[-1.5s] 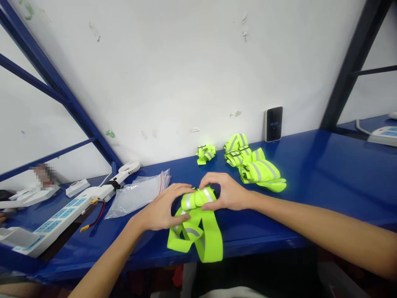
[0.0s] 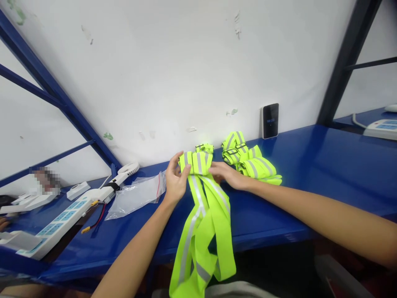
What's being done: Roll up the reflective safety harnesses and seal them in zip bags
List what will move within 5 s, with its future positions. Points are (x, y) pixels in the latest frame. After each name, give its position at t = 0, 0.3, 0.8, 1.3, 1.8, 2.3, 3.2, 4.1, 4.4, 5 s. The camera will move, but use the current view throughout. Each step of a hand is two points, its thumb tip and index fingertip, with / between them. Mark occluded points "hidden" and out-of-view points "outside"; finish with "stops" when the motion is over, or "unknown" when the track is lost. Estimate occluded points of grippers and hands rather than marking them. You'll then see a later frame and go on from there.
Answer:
neon yellow reflective safety harness: (202, 217) (194, 214) (202, 217) (213, 219) (220, 223) (222, 216) (223, 221) (222, 219) stops
left hand: (190, 166)/(184, 153) (188, 165)/(180, 153) (198, 172)/(191, 154) (189, 166)/(189, 161) (194, 167)/(196, 166) (203, 179)/(203, 163) (201, 172)/(201, 168) (202, 169)/(203, 163) (200, 168)/(200, 163) (197, 167)/(198, 162)

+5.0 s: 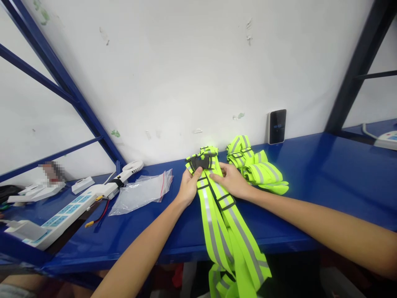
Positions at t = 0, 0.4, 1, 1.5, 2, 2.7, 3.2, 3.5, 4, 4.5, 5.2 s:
neon yellow reflective safety harness: (223, 222) (224, 223) (223, 223) (222, 226) (224, 227) (220, 226) (224, 224) (216, 224) (211, 222) (218, 216) (209, 215)
left hand: (202, 168)/(203, 163) (205, 169)/(204, 164) (207, 171)/(204, 164) (206, 171)/(203, 165) (208, 173)/(205, 168) (205, 171)/(202, 163) (206, 173)/(201, 167) (204, 173)/(201, 165) (199, 178)/(203, 167) (205, 173)/(200, 165) (203, 171)/(200, 162)
right hand: (209, 175)/(206, 169) (211, 172)/(208, 171) (210, 172)/(209, 165) (213, 167)/(211, 164) (214, 166)/(211, 164) (216, 175)/(210, 158) (214, 174)/(208, 166) (214, 176)/(209, 168) (214, 170)/(210, 160) (216, 171)/(214, 154) (211, 172)/(211, 154)

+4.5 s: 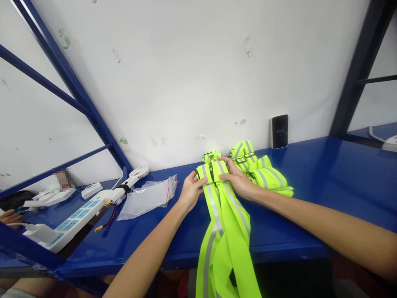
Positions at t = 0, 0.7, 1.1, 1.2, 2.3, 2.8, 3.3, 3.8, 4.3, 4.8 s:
neon yellow reflective safety harness: (223, 222) (214, 220) (210, 219) (210, 218) (211, 219) (207, 220) (210, 216) (210, 206) (207, 200) (205, 202)
left hand: (209, 178)/(204, 170) (208, 177)/(204, 167) (204, 175)/(200, 166) (203, 174)/(199, 165) (208, 176)/(202, 167) (212, 181)/(200, 165) (212, 180)/(214, 177) (211, 180)/(211, 172) (200, 171)/(196, 170) (200, 173)/(197, 169)
right hand: (220, 176)/(218, 160) (215, 178)/(214, 160) (216, 177)/(213, 173) (216, 178)/(213, 175) (214, 178)/(213, 167) (219, 166)/(206, 167) (221, 167)/(213, 165) (218, 178)/(211, 162) (214, 179)/(217, 161) (212, 180)/(209, 175)

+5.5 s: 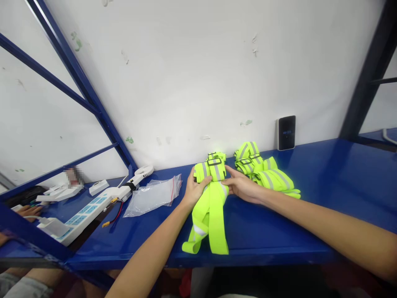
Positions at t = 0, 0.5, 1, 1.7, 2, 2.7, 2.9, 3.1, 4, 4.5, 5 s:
neon yellow reflective safety harness: (209, 202) (211, 201) (216, 191) (217, 192) (218, 191) (217, 189) (219, 188) (219, 190) (216, 186) (216, 188) (219, 184)
left hand: (212, 177)/(206, 168) (213, 183)/(212, 174) (217, 181)/(215, 171) (223, 189)/(223, 180) (224, 188)/(223, 179) (222, 186)/(207, 166) (223, 189)/(209, 166) (223, 190)/(213, 167) (206, 170)/(218, 169) (214, 176)/(218, 174) (224, 187)/(220, 176)
right hand: (221, 184)/(217, 164) (220, 175)/(215, 173) (222, 173)/(220, 166) (222, 171)/(219, 165) (220, 175)/(218, 166) (223, 179)/(219, 169) (225, 181)/(219, 172) (226, 181)/(222, 173) (216, 180)/(212, 162) (218, 184)/(215, 170) (219, 177)/(220, 166)

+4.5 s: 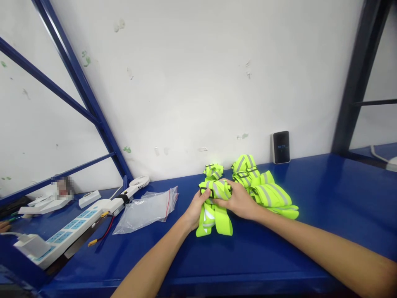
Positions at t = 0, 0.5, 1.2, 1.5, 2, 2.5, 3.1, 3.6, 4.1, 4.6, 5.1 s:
neon yellow reflective safety harness: (214, 204) (217, 199) (217, 201) (217, 200) (217, 198) (219, 196) (216, 197) (212, 199) (210, 193) (205, 189) (208, 189)
left hand: (212, 191)/(216, 188) (222, 203)/(217, 190) (221, 204)/(221, 200) (222, 206)/(220, 197) (222, 206)/(219, 193) (227, 199)/(225, 193) (223, 201)/(222, 194) (204, 183)/(205, 180) (214, 193)/(198, 172) (204, 185)/(189, 172) (210, 190)/(191, 170)
right hand: (216, 199)/(213, 184) (216, 191)/(218, 180) (217, 191)/(221, 179) (218, 188)/(222, 178) (216, 187)/(221, 178) (217, 180)/(223, 176) (214, 189)/(215, 176) (216, 197)/(210, 184) (215, 192)/(211, 185) (206, 206)/(206, 202) (209, 198)/(208, 196)

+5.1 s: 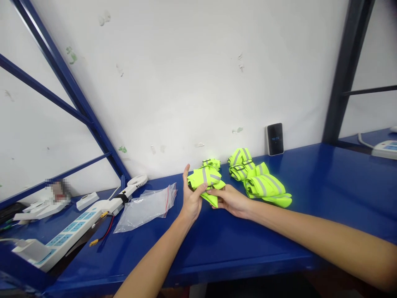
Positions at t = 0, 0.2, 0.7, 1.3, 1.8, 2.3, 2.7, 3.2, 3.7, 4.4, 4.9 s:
neon yellow reflective safety harness: (206, 183) (209, 182) (201, 181) (205, 188) (209, 189) (216, 182) (218, 181) (218, 181) (223, 176) (219, 181) (219, 179)
left hand: (208, 183)/(189, 165) (213, 186)/(191, 165) (201, 185)/(185, 167) (201, 187)/(193, 178) (206, 182)/(199, 174) (217, 189)/(208, 172) (216, 188)/(206, 175) (216, 190)/(208, 184) (222, 193)/(213, 178) (225, 195)/(225, 190) (221, 189)/(208, 171)
right hand: (207, 192)/(206, 190) (210, 192)/(208, 188) (216, 197)/(212, 184) (220, 191)/(206, 179) (213, 188)/(206, 183) (221, 167)/(219, 174) (224, 164)/(219, 169) (226, 164)/(222, 172) (231, 162)/(224, 165) (229, 166)/(222, 171) (230, 165)/(224, 170)

